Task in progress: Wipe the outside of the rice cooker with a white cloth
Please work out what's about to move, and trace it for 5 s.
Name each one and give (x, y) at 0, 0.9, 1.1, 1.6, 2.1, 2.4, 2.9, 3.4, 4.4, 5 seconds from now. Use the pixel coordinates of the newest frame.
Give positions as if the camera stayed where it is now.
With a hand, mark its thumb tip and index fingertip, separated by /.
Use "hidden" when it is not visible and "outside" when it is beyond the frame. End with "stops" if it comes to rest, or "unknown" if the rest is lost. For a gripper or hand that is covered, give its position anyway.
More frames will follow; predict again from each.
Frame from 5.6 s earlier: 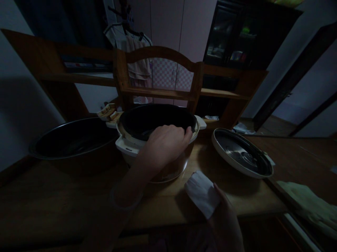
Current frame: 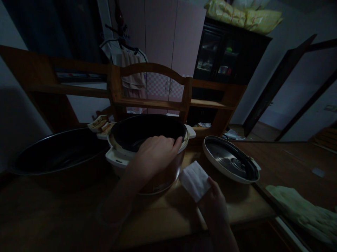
white cloth: (195, 181) (194, 188) (193, 188) (193, 189) (194, 189) (193, 190) (192, 193) (189, 191) (187, 189) (194, 201)
left hand: (173, 146)/(178, 140) (172, 146)/(179, 140) (173, 146)/(178, 140) (174, 145)/(178, 140) (174, 145)/(178, 141) (173, 146)/(178, 141) (173, 146)/(178, 140) (172, 146)/(179, 140) (172, 147)/(180, 140) (183, 138)/(179, 139)
right hand: (202, 189)/(205, 178) (197, 183)/(196, 182) (197, 182)/(195, 182) (196, 183)/(195, 181) (199, 183)/(197, 183) (196, 186)/(196, 186) (190, 189)/(190, 182) (186, 190)/(188, 184) (190, 193)/(189, 186) (201, 202)/(195, 191)

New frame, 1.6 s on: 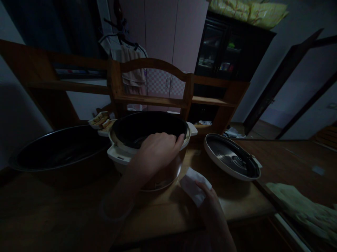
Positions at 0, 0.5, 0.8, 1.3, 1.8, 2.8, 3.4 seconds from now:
white cloth: (194, 185) (196, 186) (195, 187) (193, 190) (190, 188) (188, 186) (195, 198)
left hand: (176, 142)/(179, 138) (175, 142)/(179, 138) (174, 143)/(180, 138) (175, 143)/(180, 137) (174, 143)/(181, 137) (174, 144)/(182, 137) (185, 135)/(181, 136)
right hand: (198, 180)/(197, 178) (201, 180)/(199, 180) (198, 183)/(197, 183) (191, 186)/(191, 178) (187, 187)/(189, 181) (192, 190)/(191, 183) (203, 198)/(196, 187)

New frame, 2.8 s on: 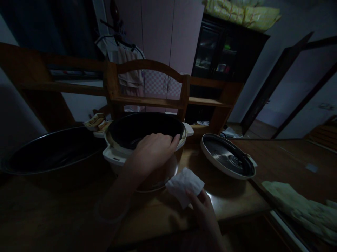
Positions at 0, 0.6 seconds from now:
white cloth: (185, 186) (191, 198)
left hand: (169, 144)/(178, 138) (181, 136)/(177, 137)
right hand: (188, 190)/(187, 183) (199, 198)/(193, 188)

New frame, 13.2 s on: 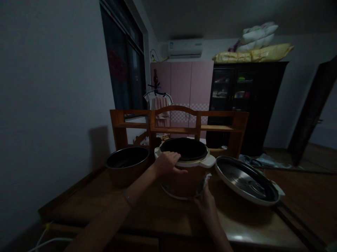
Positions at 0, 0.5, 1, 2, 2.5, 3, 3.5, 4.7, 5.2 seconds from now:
white cloth: hidden (207, 185) (199, 184) (180, 181) (193, 177) (192, 172) (186, 181) (191, 178) (192, 177)
left hand: (187, 173)/(178, 162) (190, 173)/(182, 161) (180, 149)/(177, 155) (176, 141)/(172, 148) (176, 141)/(173, 148) (175, 144)/(171, 148) (176, 143)/(174, 147) (177, 144)/(174, 150) (177, 144)/(174, 150)

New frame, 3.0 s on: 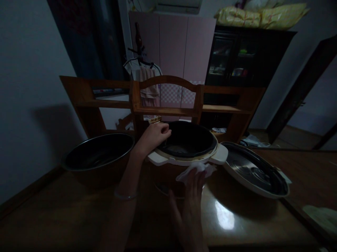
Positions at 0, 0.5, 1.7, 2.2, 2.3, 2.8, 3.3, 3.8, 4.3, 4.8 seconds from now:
white cloth: (196, 171) (187, 180) (194, 177) (197, 177) (194, 176) (192, 175) (192, 176) (193, 177) (186, 178) (204, 174)
right hand: (174, 191)/(193, 173) (176, 206)/(180, 181) (180, 197)/(189, 176) (181, 196)/(193, 176) (177, 197)/(189, 176) (179, 197)/(181, 173) (180, 198)/(184, 175) (172, 197)/(190, 176) (163, 202)/(178, 179) (178, 192)/(202, 174)

